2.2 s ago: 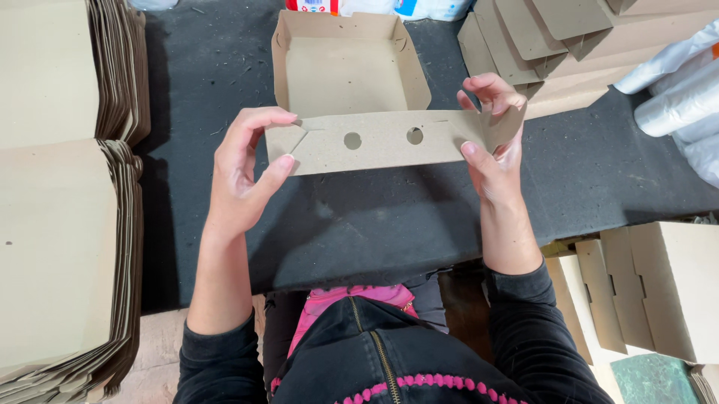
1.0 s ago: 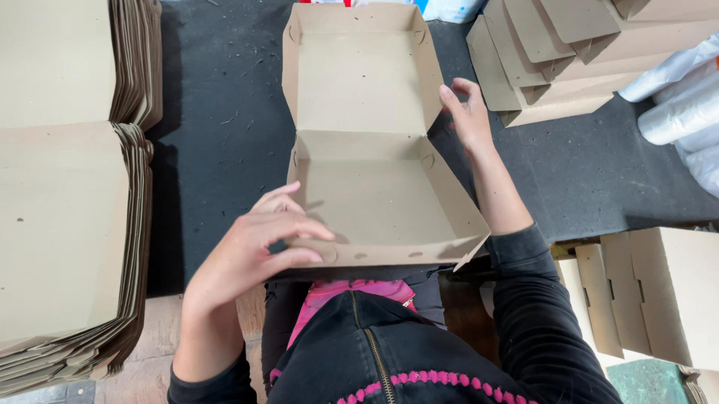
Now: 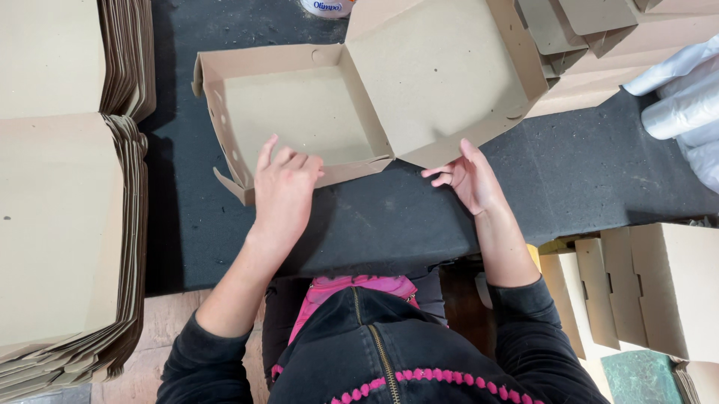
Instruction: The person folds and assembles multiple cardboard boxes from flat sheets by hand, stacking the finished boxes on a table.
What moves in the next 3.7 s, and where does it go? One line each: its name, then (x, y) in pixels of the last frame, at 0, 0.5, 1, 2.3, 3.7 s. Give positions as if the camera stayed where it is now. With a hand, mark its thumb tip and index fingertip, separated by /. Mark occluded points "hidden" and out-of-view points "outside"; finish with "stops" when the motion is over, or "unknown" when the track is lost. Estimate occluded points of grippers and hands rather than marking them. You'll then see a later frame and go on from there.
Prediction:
brown cardboard clamshell box: (371, 101) (369, 94) (369, 94) (324, 105) (324, 108)
left hand: (321, 174)/(316, 169) (319, 148)/(308, 147) (321, 147)/(309, 148) (362, 193)/(367, 176) (401, 189)/(417, 168)
right hand: (461, 150)/(437, 144) (367, 175)/(363, 159) (363, 165)/(361, 166) (405, 162)/(402, 154) (470, 146)/(465, 147)

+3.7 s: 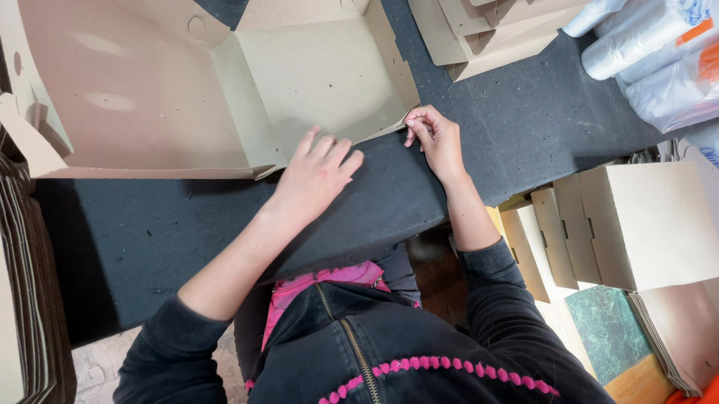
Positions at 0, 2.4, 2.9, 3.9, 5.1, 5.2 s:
brown cardboard clamshell box: (242, 101) (233, 85) (235, 84) (235, 84) (251, 106) (249, 104)
right hand: (411, 120)/(407, 121) (258, 249)/(248, 160) (335, 155)/(330, 142) (346, 138)/(346, 138) (242, 175)/(231, 182) (240, 169)/(225, 179)

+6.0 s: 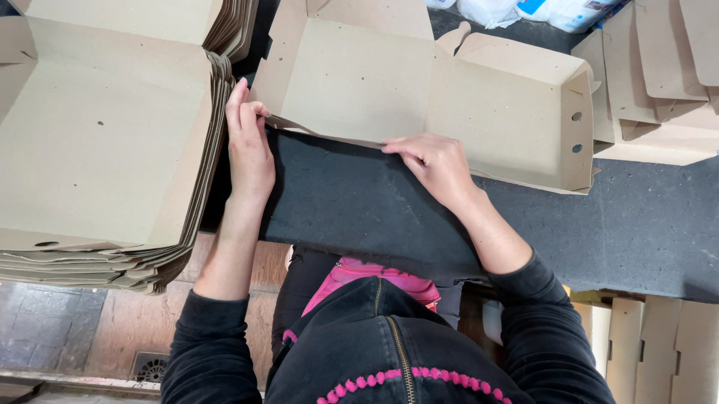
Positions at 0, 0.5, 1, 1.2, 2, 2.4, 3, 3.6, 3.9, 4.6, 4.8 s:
brown cardboard clamshell box: (427, 99) (435, 102) (431, 117) (432, 112) (424, 62) (414, 58) (412, 2) (95, 64) (107, 56) (87, 67) (79, 66)
left hand: (258, 118)/(264, 118) (302, 172)/(302, 163) (338, 169)/(329, 145) (344, 177)/(333, 144) (285, 197)/(271, 189) (337, 180)/(334, 155) (326, 116)/(324, 92) outside outside/(5, 222) outside outside/(14, 249)
right hand: (404, 148)/(387, 152) (427, 194)/(429, 146) (443, 208)/(439, 179) (463, 103)/(472, 60) outside (527, 9)/outside outside outside outside outside outside

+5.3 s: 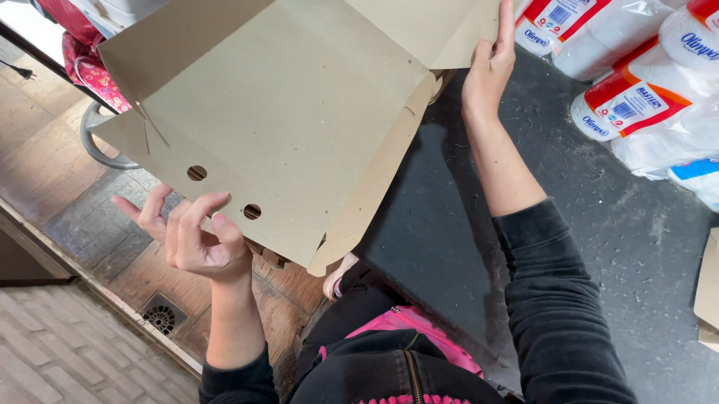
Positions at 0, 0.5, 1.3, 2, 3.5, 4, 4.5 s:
brown cardboard clamshell box: (326, 79) (325, 83) (316, 92) (594, 117) stops
left hand: (207, 213)/(228, 199) (228, 183)/(237, 192) (212, 192)/(249, 210) (477, 302)/(482, 282) (572, 392)/(582, 394) (583, 397)/(591, 396) (586, 375)/(605, 374)
right hand: (485, 44)/outside (402, 73)/(414, 28) (351, 128)/(348, 62) (493, 288)/(484, 244) unknown

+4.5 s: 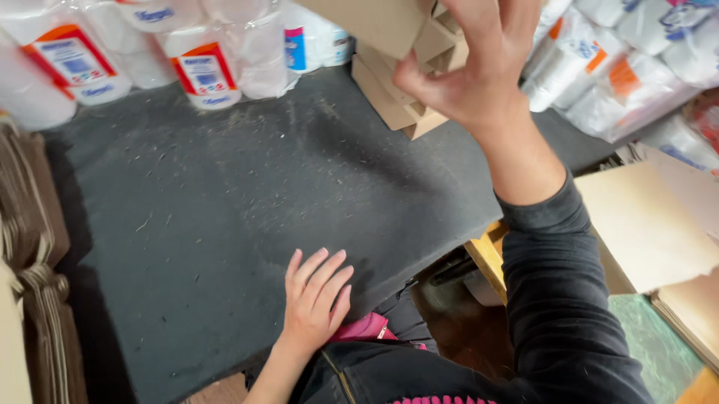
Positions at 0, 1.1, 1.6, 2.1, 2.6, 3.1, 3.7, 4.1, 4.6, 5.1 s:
brown cardboard clamshell box: (376, 20) (239, 164) (239, 160) (228, 141) (230, 145) (226, 150) (222, 161) (225, 154) (219, 164) (216, 167)
left hand: (346, 285)/(351, 271) (270, 185)/(254, 164) (270, 183)/(258, 171) (263, 193)/(261, 184) (280, 197)/(269, 192) (272, 196)/(265, 191) (309, 205)/(283, 166) (305, 192)/(274, 154) (186, 212)/(165, 174) (135, 217)/(144, 209)
right hand: (417, 34)/outside (348, 176)/(326, 117) (364, 158)/(311, 113) (317, 62)/(274, 54) (313, 85)/(302, 90) (314, 145)/(332, 148) (314, 143)/(318, 157) (390, 114)/(352, 124) (324, 179)/(334, 136) (329, 183)/(349, 130)

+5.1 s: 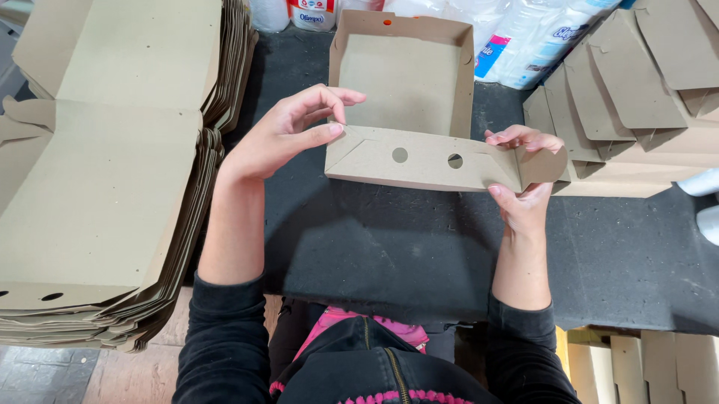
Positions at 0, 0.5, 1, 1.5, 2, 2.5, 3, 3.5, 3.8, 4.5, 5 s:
brown cardboard clamshell box: (410, 121) (412, 116) (409, 151) (392, 172) (417, 159) (423, 148) (425, 148) (420, 149) (427, 147) (391, 152) (375, 152)
left hand: (342, 128)/(345, 126) (349, 118)/(346, 132) (346, 188)/(331, 169) (301, 275)/(306, 275) (240, 210)/(261, 200) (365, 240)/(372, 220) (363, 224)/(365, 201) (367, 225)/(363, 193) (363, 222)/(361, 191) (297, 193)/(293, 203) (409, 239)/(416, 227)
right hand: (485, 186)/(533, 149) (487, 186)/(531, 151) (544, 130)/(544, 114) (471, 116)/(465, 130) (524, 182)/(519, 168) (468, 220)/(465, 206) (416, 216)/(408, 204) (406, 205)/(402, 204) (428, 207)/(420, 205) (439, 215)/(434, 208) (468, 214)/(466, 205)

